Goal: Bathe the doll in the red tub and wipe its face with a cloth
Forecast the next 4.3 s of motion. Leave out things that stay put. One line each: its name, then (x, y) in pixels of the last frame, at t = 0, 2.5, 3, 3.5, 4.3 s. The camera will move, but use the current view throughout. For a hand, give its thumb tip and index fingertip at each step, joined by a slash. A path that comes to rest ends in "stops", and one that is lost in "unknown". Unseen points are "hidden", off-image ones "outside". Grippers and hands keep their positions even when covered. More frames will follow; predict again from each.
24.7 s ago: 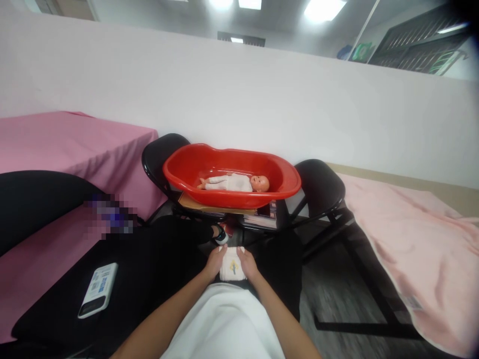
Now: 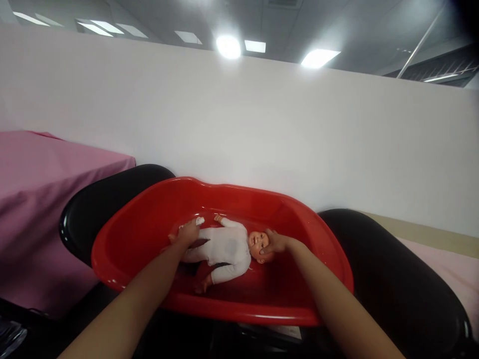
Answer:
small white cloth with yellow print: (198, 221) (203, 227) (234, 231) (202, 225) (242, 241)
left hand: (203, 220)/(200, 221) (205, 226)/(203, 231) (234, 230)/(238, 225) (204, 225)/(203, 224) (243, 243)/(250, 235)

